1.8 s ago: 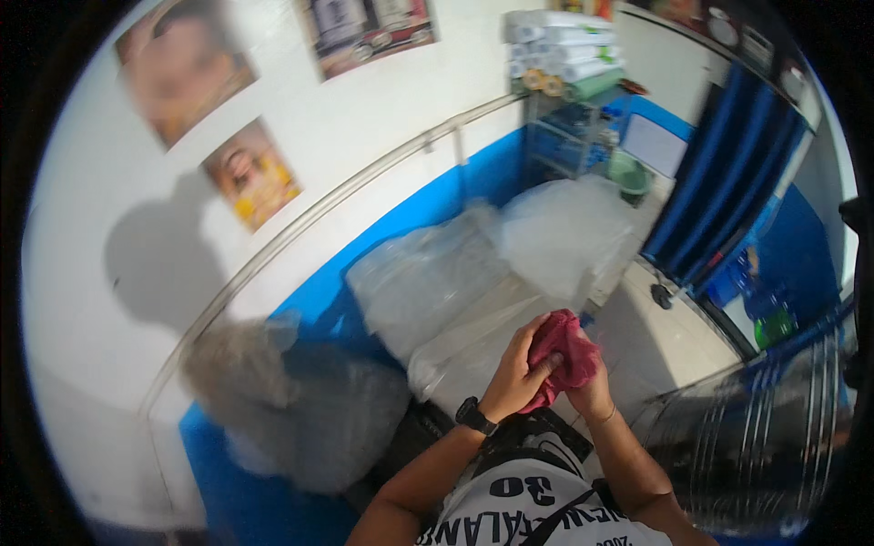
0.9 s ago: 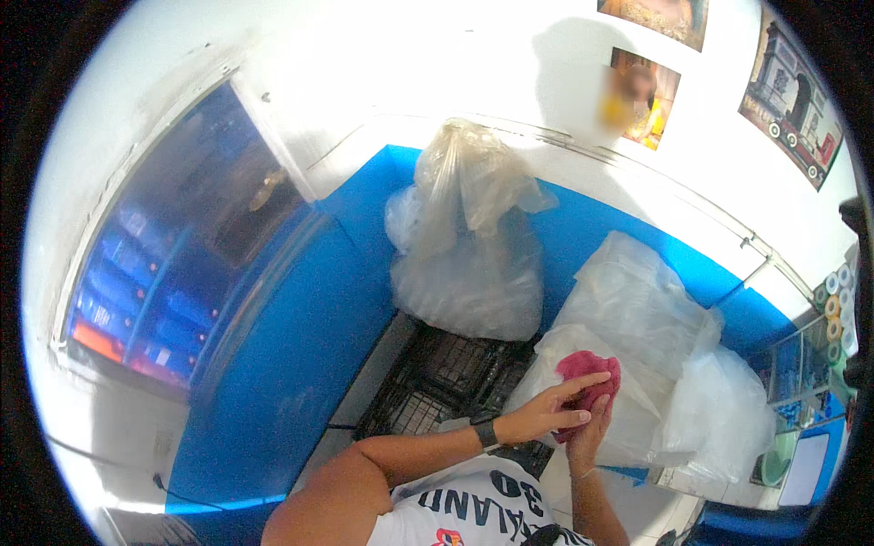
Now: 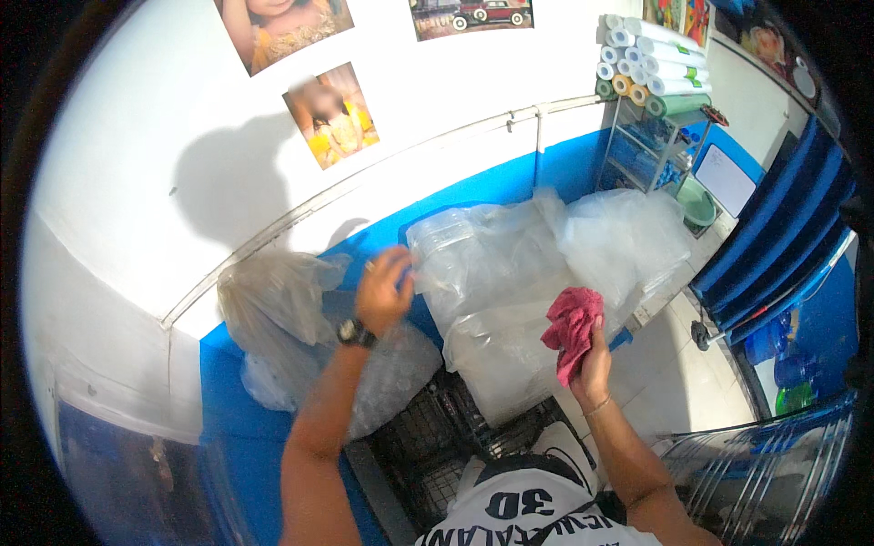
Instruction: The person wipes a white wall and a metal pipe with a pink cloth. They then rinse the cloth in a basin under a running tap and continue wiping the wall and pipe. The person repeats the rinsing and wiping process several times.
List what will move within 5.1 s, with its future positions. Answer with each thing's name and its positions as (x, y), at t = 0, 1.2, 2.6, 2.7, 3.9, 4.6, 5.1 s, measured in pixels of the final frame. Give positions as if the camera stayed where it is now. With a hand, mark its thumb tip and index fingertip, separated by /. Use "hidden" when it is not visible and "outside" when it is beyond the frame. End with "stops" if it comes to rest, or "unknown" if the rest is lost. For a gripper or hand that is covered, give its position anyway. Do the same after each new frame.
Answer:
pink cloth: (572, 329) (403, 171) (455, 148) (485, 129) (424, 165) (430, 162) (346, 197)
left hand: (411, 275)/(412, 255) (265, 120)/(243, 98) (276, 124)/(257, 99) (282, 125)/(262, 100) (269, 119)/(251, 97) stops
right hand: (601, 316)/(579, 310) (409, 181)/(407, 160) (451, 149)/(457, 140) (476, 125)/(484, 122) (418, 162)/(417, 154) (426, 159)/(428, 148) (342, 201)/(346, 184)

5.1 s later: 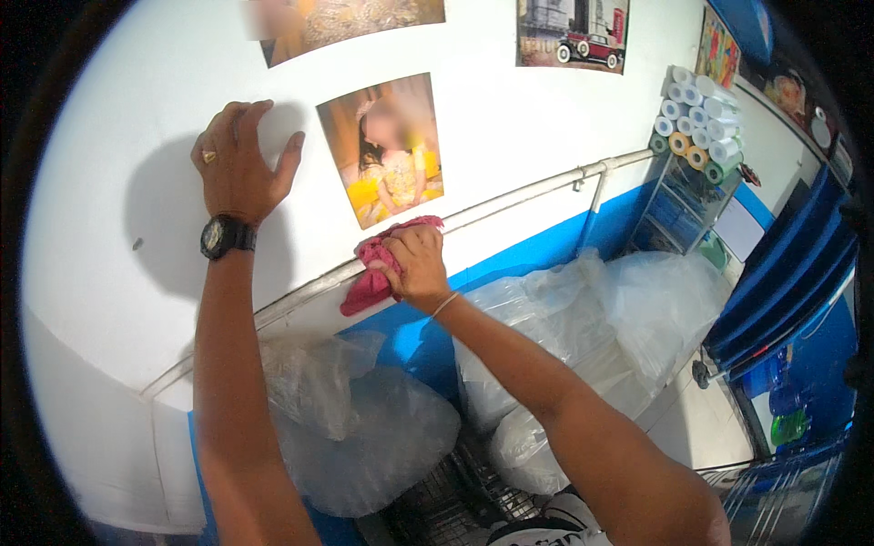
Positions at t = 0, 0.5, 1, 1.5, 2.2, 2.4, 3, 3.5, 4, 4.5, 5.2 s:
pink cloth: (384, 261) (526, 193) (561, 177) (506, 208) (427, 240) (440, 225) (349, 265) (329, 246) (341, 273) (429, 234) (356, 275)
left hand: (290, 136)/(266, 103) (290, 136)/(263, 102) (279, 144)/(246, 111) (276, 145)/(241, 112) (307, 135)/(277, 105) (315, 132)/(283, 100) (322, 131)/(291, 100) (288, 182)/(273, 139) (211, 265)/(201, 239) stops
right hand: (378, 266)/(383, 243) (512, 190)/(513, 185) (555, 173)/(561, 170) (503, 210)/(506, 194) (429, 239)/(432, 221) (433, 237)/(441, 214) (345, 262)/(354, 244) (320, 251)/(335, 236) (325, 280)/(337, 281) (412, 227)/(421, 227) (347, 287)/(348, 266)

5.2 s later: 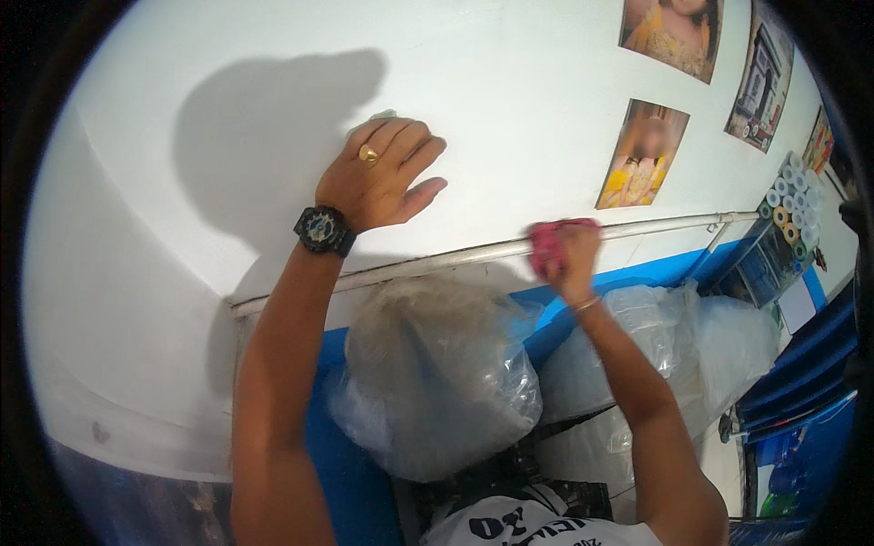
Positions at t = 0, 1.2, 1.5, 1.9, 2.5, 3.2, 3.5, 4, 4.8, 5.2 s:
pink cloth: (554, 244) (533, 244) (392, 266) (533, 246) (565, 241) (479, 251) (334, 279) (345, 283) (311, 297) (267, 291)
left hand: (436, 179)/(436, 145) (439, 174)/(442, 145) (440, 174)/(443, 144) (442, 174)/(445, 144) (433, 174)/(433, 146) (433, 181)/(441, 153) (295, 184)/(284, 161) (300, 190)/(289, 164) (295, 214)/(295, 174) (292, 216)/(292, 176)
right hand: (540, 253)/(550, 234) (547, 257)/(535, 234) (418, 279)/(397, 257) (548, 260)/(537, 234) (575, 251)/(568, 230) (484, 257)/(485, 229) (354, 290)/(326, 278) (361, 296)/(336, 287) (314, 311)/(298, 300) (252, 325)/(242, 311)

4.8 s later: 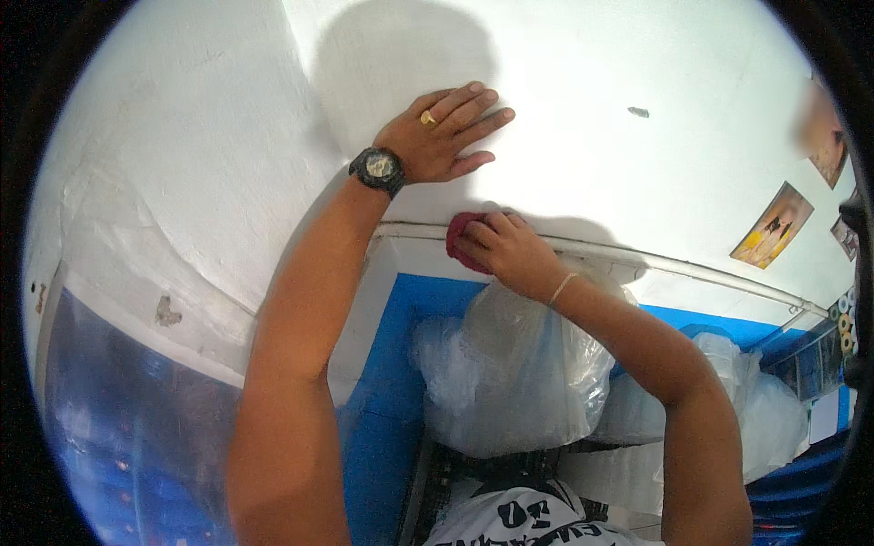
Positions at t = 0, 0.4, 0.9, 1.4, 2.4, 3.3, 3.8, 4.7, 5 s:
pink cloth: (468, 240) (409, 219) (452, 229) (499, 242) (564, 246) (767, 293) (753, 377) (764, 381) (788, 309)
left hand: (485, 154)/(509, 118) (483, 155)/(507, 117) (487, 154)/(509, 118) (486, 152)/(506, 117) (467, 151)/(484, 115) (468, 148)/(460, 105) (667, 415)/(672, 391) (786, 310)/(790, 307) (780, 269)/(789, 261)
right hand: (467, 255)/(453, 238) (380, 248)/(373, 230) (392, 247)/(388, 231) (497, 258)/(481, 240) (569, 261)/(561, 244) (767, 304)/(770, 292) (760, 376)/(759, 359) (774, 377)/(770, 372) (784, 308)/(794, 312)

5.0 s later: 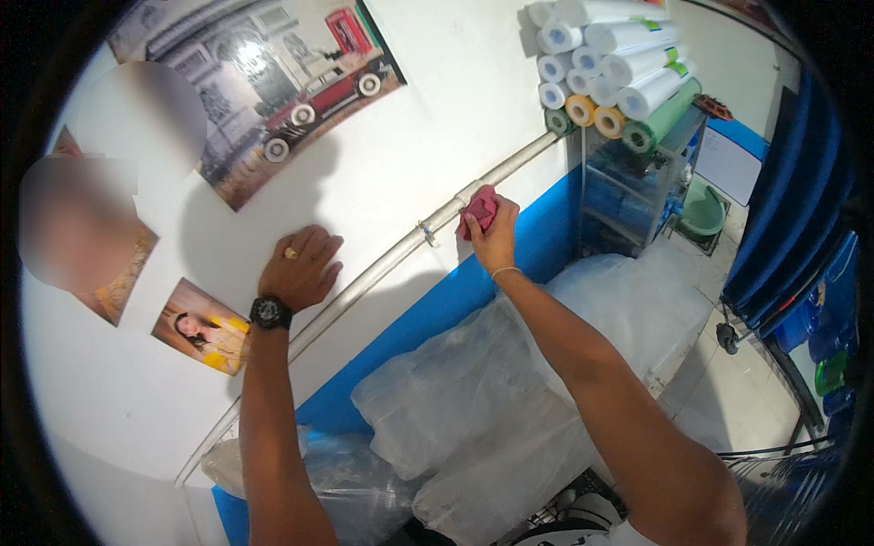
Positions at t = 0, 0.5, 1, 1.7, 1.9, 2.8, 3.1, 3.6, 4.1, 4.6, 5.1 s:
pink cloth: (479, 213) (484, 218) (487, 231) (486, 226) (505, 282) (470, 200) (486, 180) (487, 185) (500, 175) (519, 163) (539, 151)
left hand: (332, 265)/(335, 241) (333, 269)/(336, 244) (333, 269)/(336, 244) (348, 301)/(336, 248) (349, 299)/(337, 247) stops
right hand: (471, 221)/(495, 201) (481, 232)/(497, 216) (485, 240)/(495, 221) (486, 240)/(493, 220) (499, 286)/(510, 267) (471, 214)/(469, 204) (480, 190)/(478, 179) (487, 189)/(490, 176) (515, 178)/(513, 160) (531, 169)/(529, 149) (540, 159)/(541, 144)

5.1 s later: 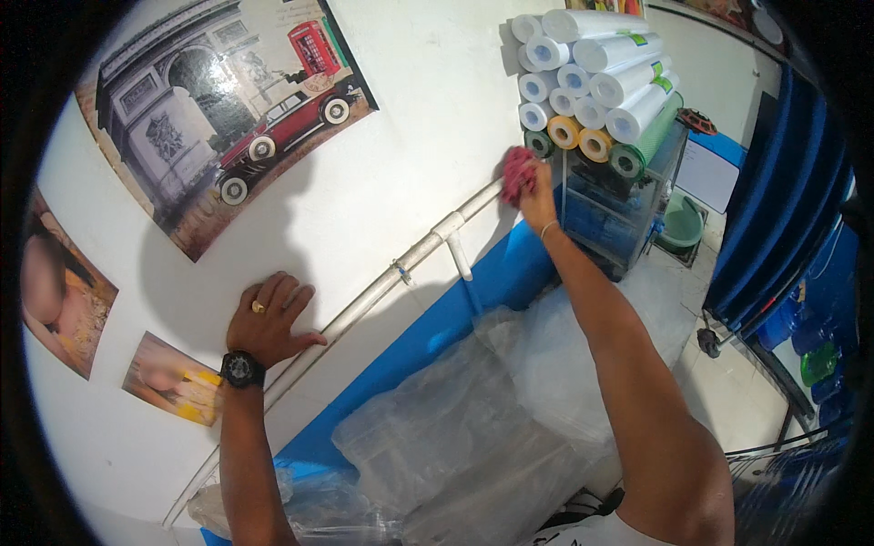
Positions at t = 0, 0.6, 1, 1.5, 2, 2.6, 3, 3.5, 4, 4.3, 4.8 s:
pink cloth: (518, 175) (466, 216) (455, 221) (429, 244) (433, 238) (404, 275) (405, 265) (385, 283) (355, 314) (317, 361) (365, 299)
left hand: (323, 339)/(306, 291) (328, 338)/(305, 290) (329, 337)/(306, 287) (323, 342)/(311, 291) (323, 342)/(311, 290) (324, 340)/(310, 289) (322, 337)/(312, 290) (302, 310)/(311, 287) (305, 305)/(314, 287) stops
right hand: (519, 184)/(520, 167) (479, 210)/(477, 199) (478, 218)/(467, 208) (443, 257)/(430, 241) (432, 267)/(422, 253) (425, 285)/(411, 272) (410, 280)/(404, 263) (390, 305)/(373, 283) (363, 328)/(348, 315) (314, 369)/(305, 363) (361, 319)/(348, 303)

